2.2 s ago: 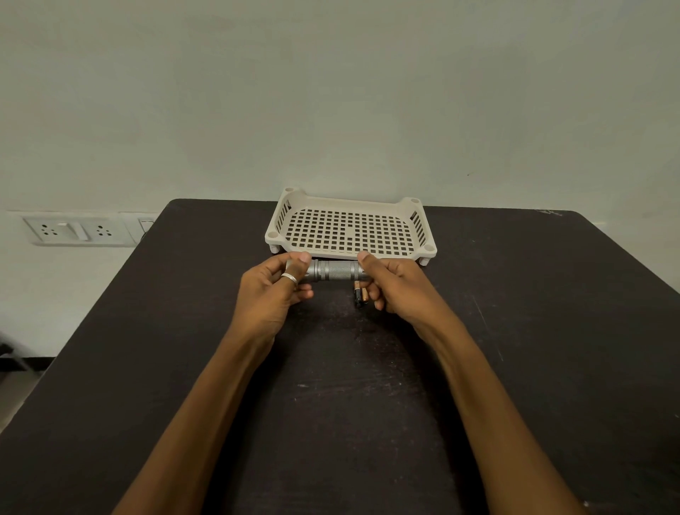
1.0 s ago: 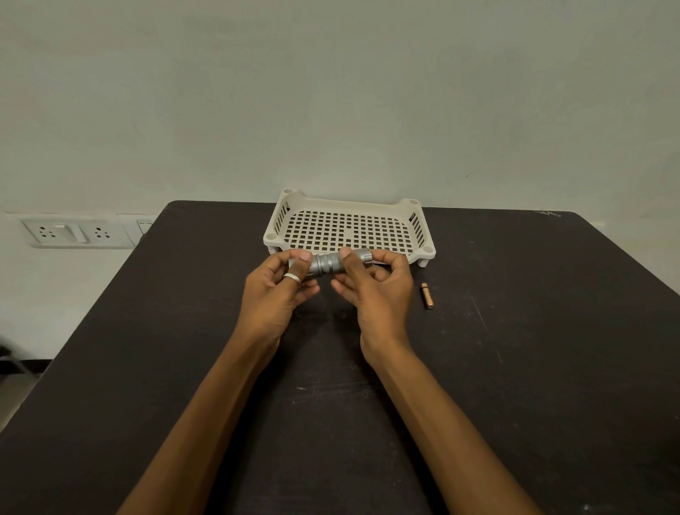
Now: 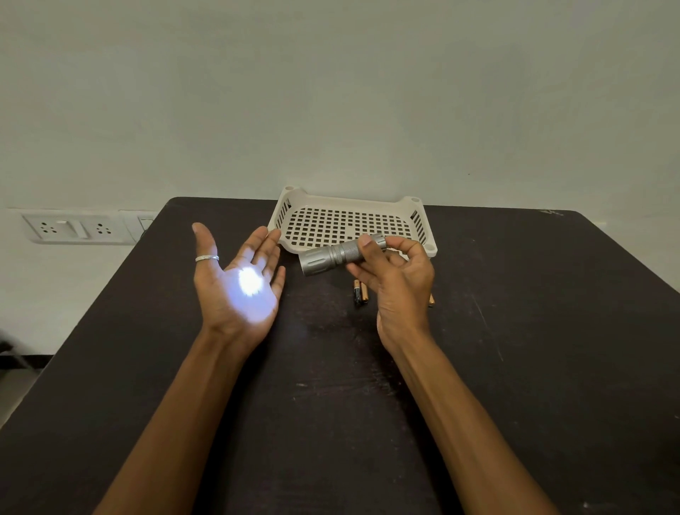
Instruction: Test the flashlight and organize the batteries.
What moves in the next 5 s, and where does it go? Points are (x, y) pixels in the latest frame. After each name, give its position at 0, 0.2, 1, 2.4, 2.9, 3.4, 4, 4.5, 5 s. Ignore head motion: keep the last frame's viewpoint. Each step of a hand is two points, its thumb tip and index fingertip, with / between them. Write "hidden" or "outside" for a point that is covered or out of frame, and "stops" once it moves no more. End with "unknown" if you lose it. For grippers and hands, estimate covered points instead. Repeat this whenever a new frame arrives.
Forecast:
silver flashlight: (342, 254) (343, 253) (358, 245) (368, 246) (369, 247) (362, 246) stops
right hand: (363, 239)/(382, 238) (365, 239)/(385, 234) (379, 235)/(389, 227) (375, 231)/(406, 210) (392, 225)/(408, 224) (385, 230)/(397, 232) (386, 230)/(399, 232) (386, 231)/(402, 230) (389, 230)/(397, 222)

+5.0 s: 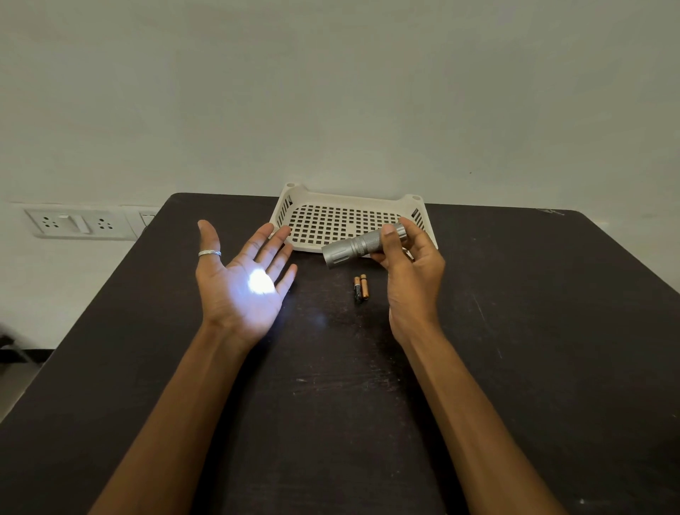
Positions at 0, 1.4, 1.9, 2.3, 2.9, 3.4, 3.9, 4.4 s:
silver flashlight: (363, 244) (346, 248) (370, 243) (369, 243) (348, 255) (308, 245) (206, 186) (207, 177)
left hand: (215, 217)/(278, 225) (218, 215)/(287, 221) (214, 218)/(285, 222) (217, 217)/(285, 223) (348, 278)/(341, 250) (301, 275)/(296, 240) (198, 212)/(210, 196) (197, 198)/(206, 185)
right hand: (390, 227)/(398, 220) (371, 228)/(383, 225) (399, 223)/(405, 229) (394, 223)/(411, 224) (360, 230)/(383, 221) (294, 261)/(295, 251) (203, 203)/(213, 199) (204, 189)/(214, 186)

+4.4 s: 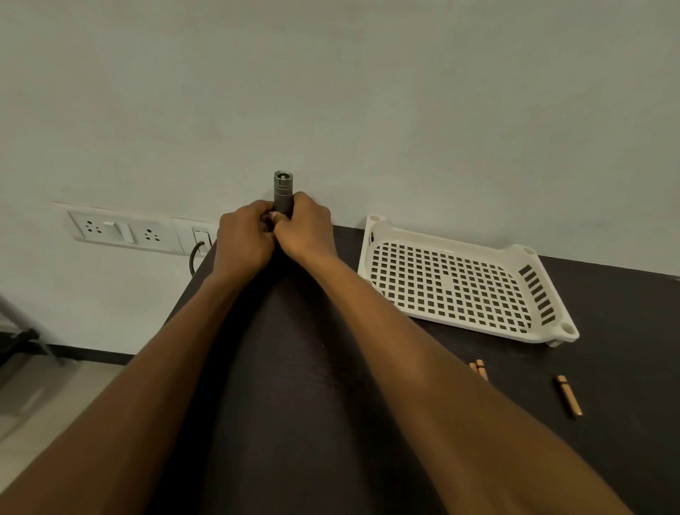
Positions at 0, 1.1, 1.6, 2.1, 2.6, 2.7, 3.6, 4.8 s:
black and copper battery: (473, 367) (473, 367) (487, 378) (484, 352) (460, 356) (465, 330) (467, 263) (463, 251)
black and copper battery: (482, 371) (482, 371) (489, 370) (487, 344) (461, 349) (467, 324) (468, 253) (465, 245)
black and copper battery: (569, 396) hidden (532, 375) (522, 298) (476, 334) (495, 315) (476, 267) (474, 252)
left hand: (266, 224)/(277, 209) (485, 367)/(456, 345) (493, 386)/(464, 366) (491, 341)/(490, 329) (468, 357)/(473, 350) (475, 333)/(478, 322) (466, 271)/(458, 248) (453, 249)/(448, 227)
right hand: (276, 214)/(285, 210) (531, 371)/(527, 369) (550, 384)/(546, 384) (530, 308)/(515, 301) (496, 344)/(478, 340) (510, 324)/(491, 317) (494, 270)/(491, 262) (487, 253)/(482, 240)

